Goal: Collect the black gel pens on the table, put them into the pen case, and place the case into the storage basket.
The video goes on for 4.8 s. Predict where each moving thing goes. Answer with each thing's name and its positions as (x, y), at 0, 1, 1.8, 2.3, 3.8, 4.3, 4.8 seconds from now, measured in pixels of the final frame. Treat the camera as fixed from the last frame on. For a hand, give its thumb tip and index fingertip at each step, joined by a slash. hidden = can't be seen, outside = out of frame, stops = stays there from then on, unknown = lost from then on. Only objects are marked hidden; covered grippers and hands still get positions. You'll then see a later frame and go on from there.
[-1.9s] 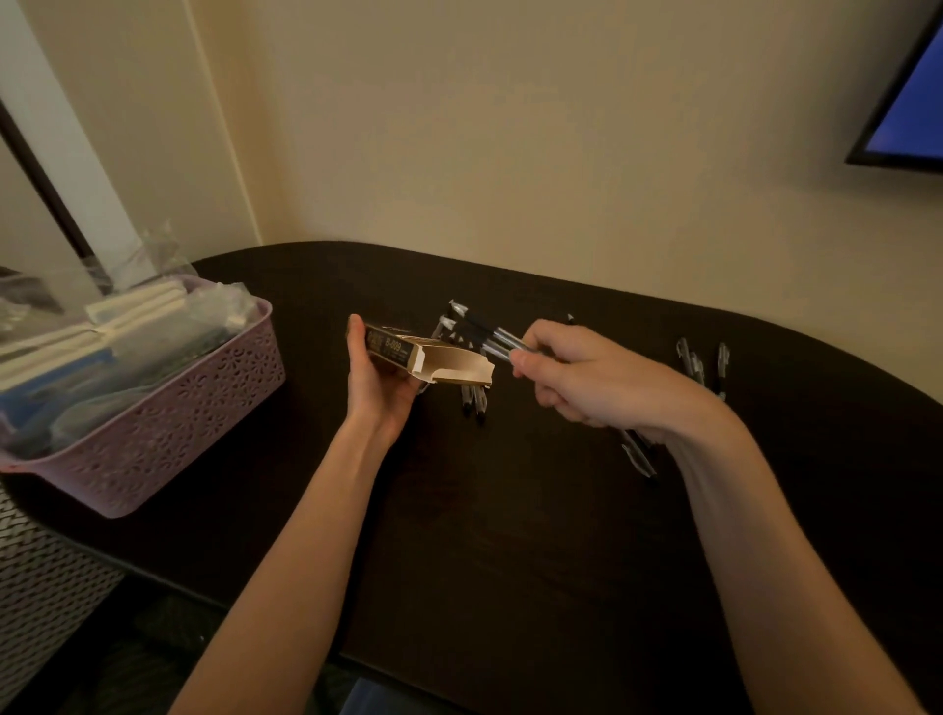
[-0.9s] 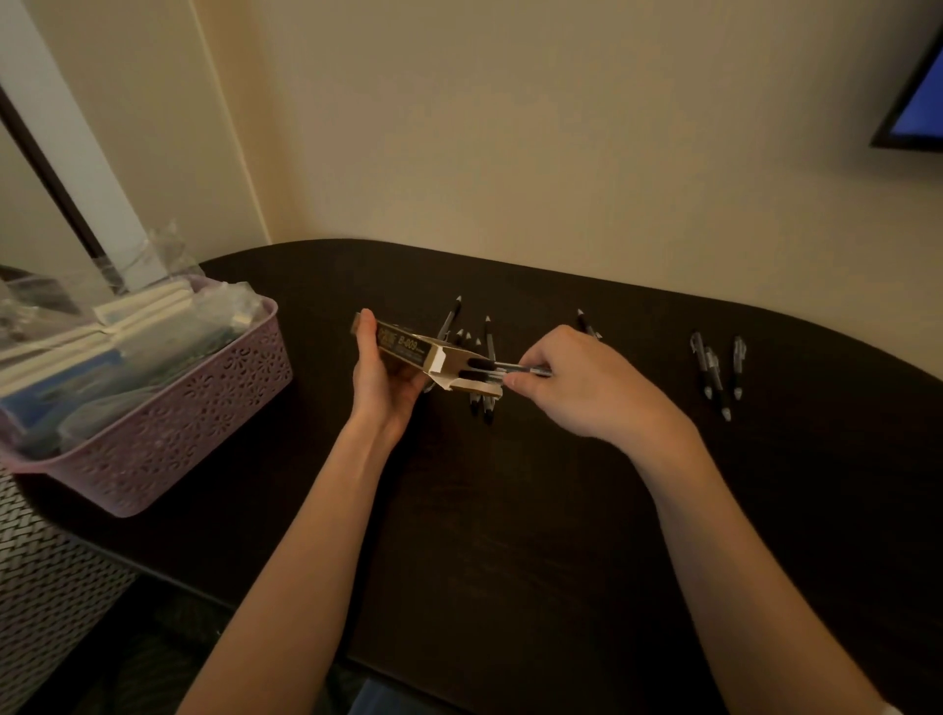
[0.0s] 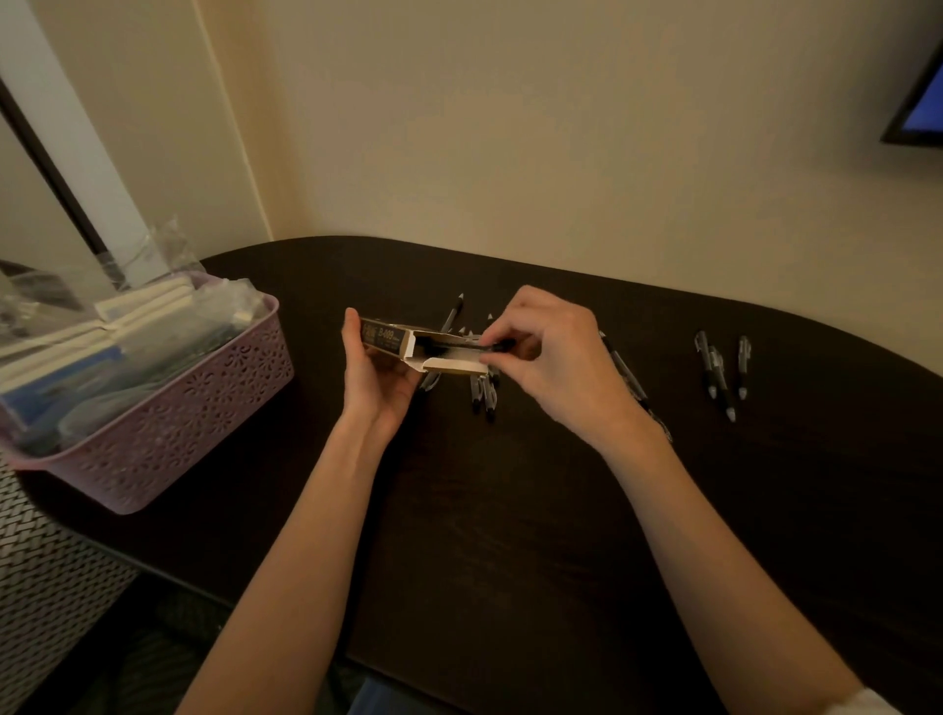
cardboard pen box: (414, 346) (419, 352) (388, 340) (384, 337) (385, 338) (394, 342) (377, 332)
black gel pen: (489, 388) (489, 388) (489, 388) (463, 379) (428, 329) (439, 352) hidden
black gel pen: (476, 388) (476, 388) (476, 388) (476, 388) (476, 388) (476, 388) (469, 364)
left hand: (363, 309)/(403, 327) (370, 304)/(410, 328) (336, 309)/(365, 326) (327, 307)/(362, 325) (325, 316)/(359, 328) (342, 313)/(363, 325) (328, 306)/(358, 319)
right hand: (478, 355)/(470, 338) (473, 368)/(464, 355) (511, 363)/(507, 355) (468, 413)/(491, 384) (455, 334)/(452, 329) (468, 342)/(463, 336) (481, 388)/(493, 381)

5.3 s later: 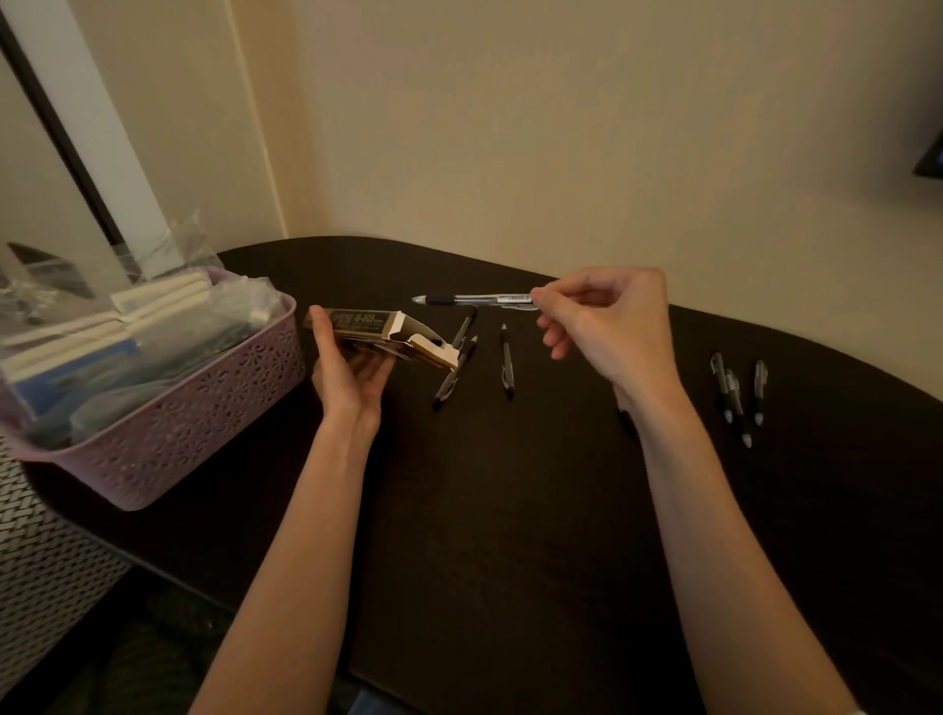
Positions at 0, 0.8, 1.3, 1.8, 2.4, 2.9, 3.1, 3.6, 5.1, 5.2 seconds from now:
black gel pen: (477, 301) (443, 362) (446, 343) (431, 340) (442, 345) (437, 350) hidden hidden hidden hidden
black gel pen: (454, 374) (454, 374) (454, 374) (454, 374) (454, 374) (454, 374) (454, 374) (455, 389) (405, 347) (403, 343)
left hand: (328, 309)/(348, 328) (322, 312)/(355, 326) (350, 305)/(388, 326) (354, 303)/(388, 324) (347, 306)/(381, 328) (352, 301)/(390, 321) (336, 302)/(371, 320) (330, 302)/(370, 317) stops
right hand: (534, 291)/(532, 295) (463, 385)/(470, 383) (454, 353)/(455, 345) (449, 351)/(436, 336) (462, 354)/(449, 344) (455, 355)/(443, 346) (487, 351)/(478, 340) (459, 398)/(437, 390) (427, 363)/(417, 344) (431, 357)/(428, 341)

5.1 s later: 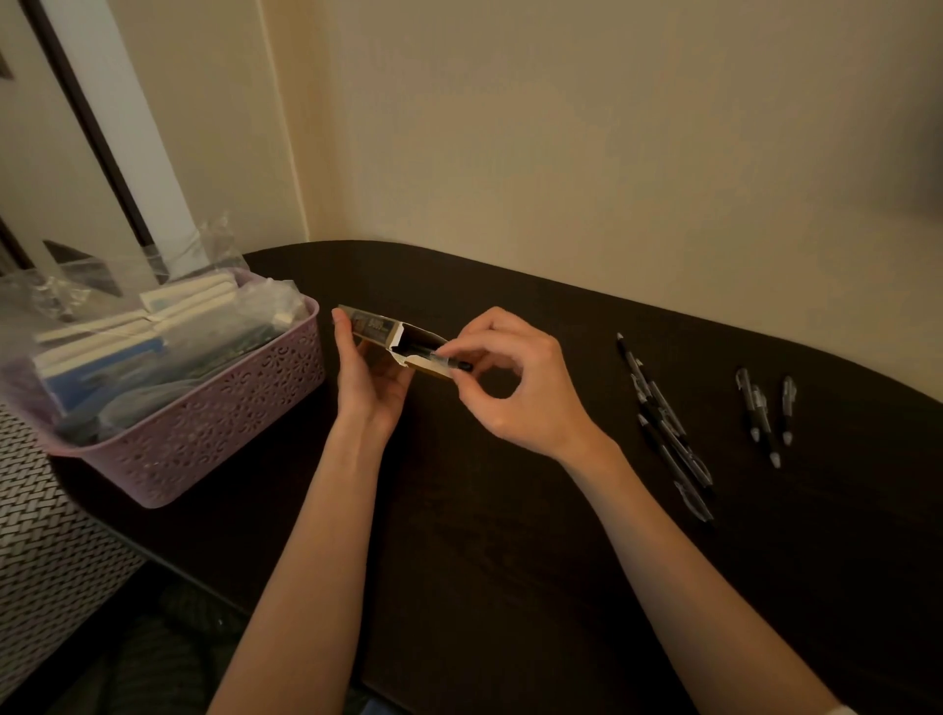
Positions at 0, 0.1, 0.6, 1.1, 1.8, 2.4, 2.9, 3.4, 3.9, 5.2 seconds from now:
cardboard pen box: (393, 336) (394, 337) (405, 342) (397, 344) (395, 343) (395, 342) (397, 343) (417, 350) (419, 349) (404, 339)
black gel pen: (484, 336) (484, 336) (484, 336) (484, 336) (471, 367) (481, 326) (443, 352) (448, 361) hidden hidden
black gel pen: (528, 374) (528, 374) (528, 374) (528, 374) (528, 374) (528, 374) (528, 374) (528, 374) (528, 374) (500, 324)
left hand: (351, 308)/(390, 325) (351, 308)/(389, 326) (364, 305)/(400, 327) (350, 309)/(381, 328) (349, 307)/(384, 325) (349, 309)/(387, 327) (355, 305)/(398, 326) (380, 304)/(414, 327) (380, 312)/(406, 334) (362, 310)/(401, 329)
right hand: (450, 372)/(440, 352) (454, 365)/(452, 349) (459, 366)/(452, 356) (510, 332)/(507, 321) (470, 364)/(457, 354) (541, 312)/(546, 298) (475, 355)/(471, 340) (466, 368)/(461, 356) (538, 350)/(531, 333) (520, 315)/(510, 307)

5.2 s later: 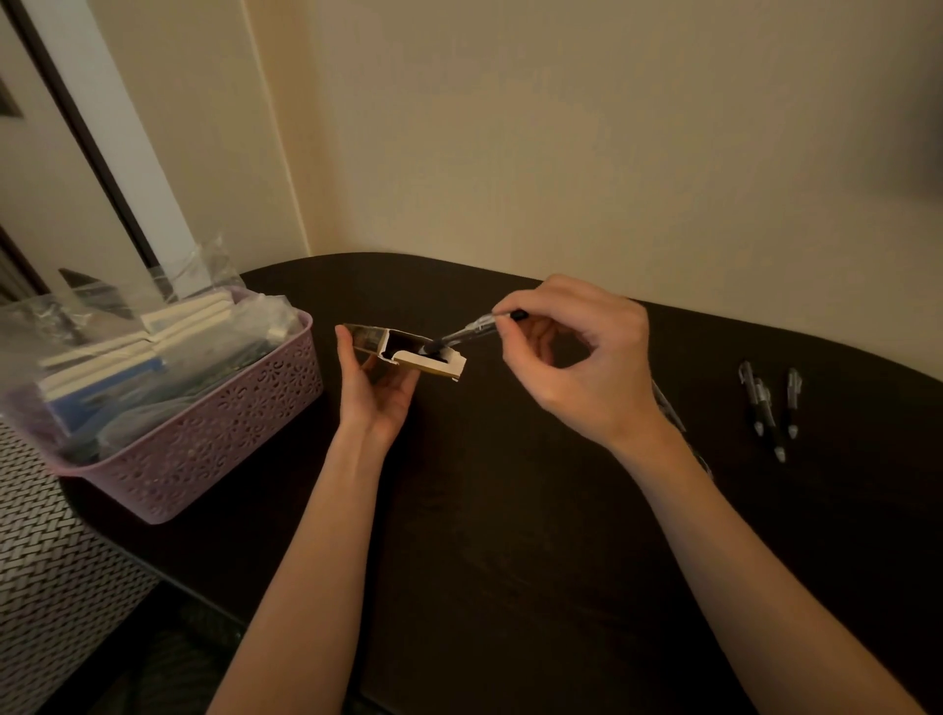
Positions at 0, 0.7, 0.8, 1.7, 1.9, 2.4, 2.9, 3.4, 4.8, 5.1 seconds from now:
cardboard pen box: (398, 348) (415, 353) (414, 353) (432, 359) (445, 362) (478, 374) (475, 373) (458, 365) (469, 374) (475, 377)
black gel pen: (474, 329) (447, 364) (445, 365) hidden hidden hidden hidden hidden hidden hidden
black gel pen: (673, 467) (673, 467) (673, 467) (673, 467) (673, 467) (673, 467) (687, 471) (552, 402) (510, 403) (502, 400)
left hand: (354, 321)/(396, 338) (373, 317)/(408, 338) (372, 317)/(408, 337) (393, 320)/(413, 339) (404, 323)/(426, 342) (443, 331)/(453, 346) (439, 328)/(450, 348) (426, 328)/(446, 351) (439, 330)/(460, 353) (443, 330)/(468, 355)
right hand: (498, 319)/(489, 311) (467, 373)/(462, 359) (470, 373)/(460, 357) (497, 352)/(497, 346) (597, 353)/(597, 344) (650, 464)/(667, 445) (666, 452)/(677, 437) (561, 397)/(558, 398) (523, 410)/(519, 386) (523, 410)/(509, 392)

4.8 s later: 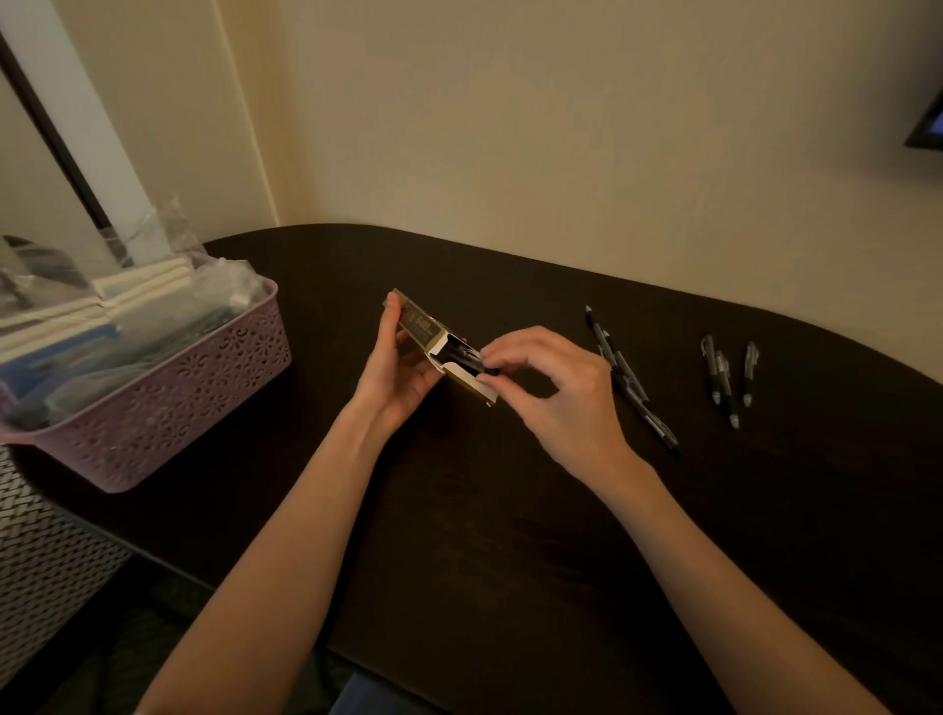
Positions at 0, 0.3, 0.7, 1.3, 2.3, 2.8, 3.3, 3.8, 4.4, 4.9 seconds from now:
cardboard pen box: (439, 343) (445, 347) (451, 349) (445, 347) (419, 333) (436, 338) (431, 336) (444, 345) (452, 348) (454, 350)
black gel pen: (650, 417) (650, 417) (650, 417) (619, 383) (528, 333) (494, 354) (478, 352) (478, 362) hidden hidden
left hand: (407, 298)/(431, 323) (412, 298)/(438, 325) (418, 299)/(437, 325) (412, 299)/(430, 325) (384, 297)/(414, 321) (403, 299)/(427, 326) (398, 299)/(424, 325) (410, 299)/(437, 327) (421, 302)/(438, 327) (421, 304)/(439, 330)
right hand: (488, 374)/(484, 351) (489, 376)/(474, 357) (495, 373)/(487, 359) (615, 392)/(635, 377) (522, 333)/(516, 323) (485, 359)/(482, 337) (488, 362)/(482, 337) (493, 368)/(483, 351) (513, 352)/(517, 345) (614, 401)/(649, 363)

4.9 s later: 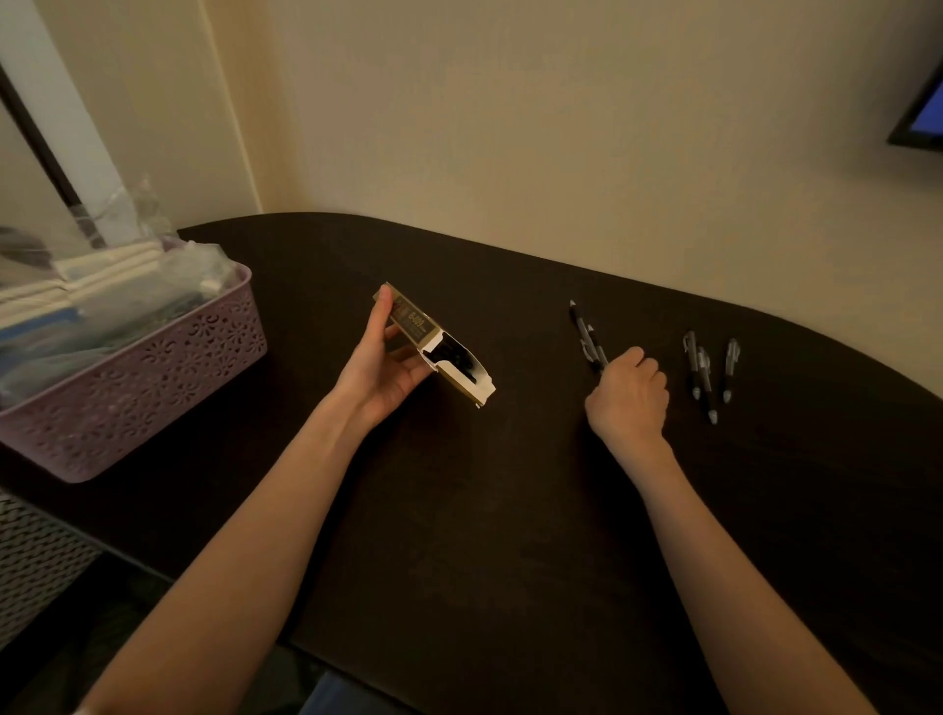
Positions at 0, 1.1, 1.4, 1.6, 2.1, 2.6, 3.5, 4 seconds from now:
cardboard pen box: (433, 342) (411, 328) (416, 330) (414, 330) (428, 337) (433, 342) (420, 333) (412, 323)
black gel pen: (604, 358) (463, 325) (440, 342) (433, 342) (435, 353) hidden hidden hidden
black gel pen: (584, 333) (584, 333) (584, 333) (584, 333) (584, 333) (584, 333) (540, 349) hidden
left hand: (398, 294)/(420, 321) (375, 285)/(413, 315) (385, 287)/(420, 318) (383, 287)/(418, 317) (398, 287)/(425, 319) (399, 294)/(420, 323) (381, 287)/(425, 318) (366, 289)/(410, 317)
right hand: (594, 396)/(630, 358) (473, 333)/(469, 310) (454, 355)/(451, 333) (454, 357)/(442, 331) (455, 368)/(436, 353) (554, 352)/(562, 314) (561, 364)/(569, 357) (507, 299)/(509, 286)

